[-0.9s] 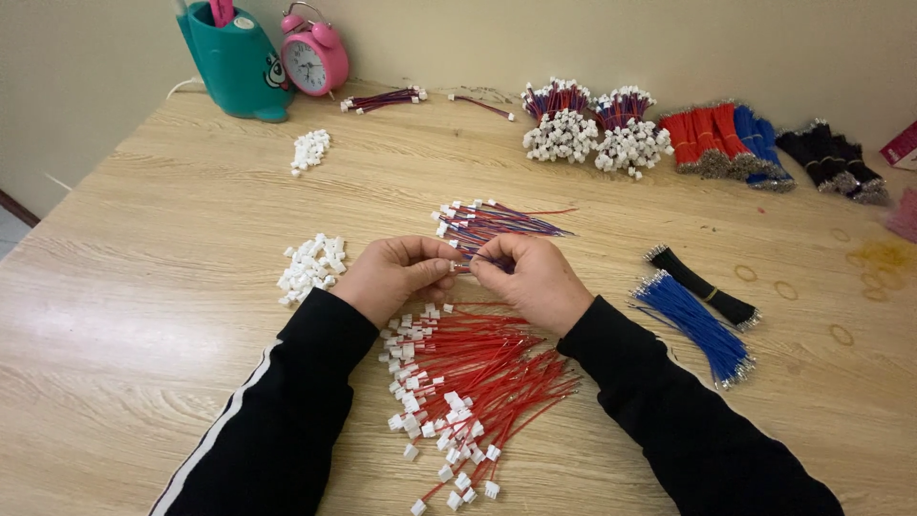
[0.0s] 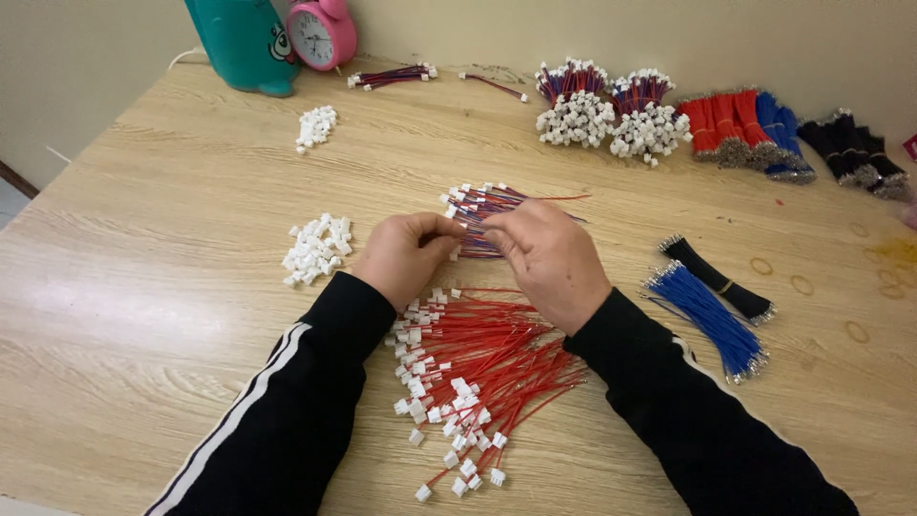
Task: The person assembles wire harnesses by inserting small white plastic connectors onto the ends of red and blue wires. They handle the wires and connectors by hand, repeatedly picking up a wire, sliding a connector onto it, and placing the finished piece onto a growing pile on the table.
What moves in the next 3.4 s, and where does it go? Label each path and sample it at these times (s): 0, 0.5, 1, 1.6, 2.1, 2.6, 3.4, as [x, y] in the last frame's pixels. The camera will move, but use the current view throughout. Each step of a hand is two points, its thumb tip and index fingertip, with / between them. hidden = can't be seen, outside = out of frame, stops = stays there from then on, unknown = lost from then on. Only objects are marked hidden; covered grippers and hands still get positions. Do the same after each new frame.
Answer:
red wire with white connector: hidden [472, 263] [475, 256] [469, 251] [470, 250] [471, 250] [509, 233]
blue wire: hidden hidden [478, 246] [478, 250] [478, 248] [478, 248] [514, 231]
right hand: [490, 230]/[483, 231] [490, 277]/[496, 274] [490, 243]/[487, 245] [489, 253]/[489, 250] [488, 252]/[489, 252] [487, 252]/[488, 253] [583, 232]/[591, 209]

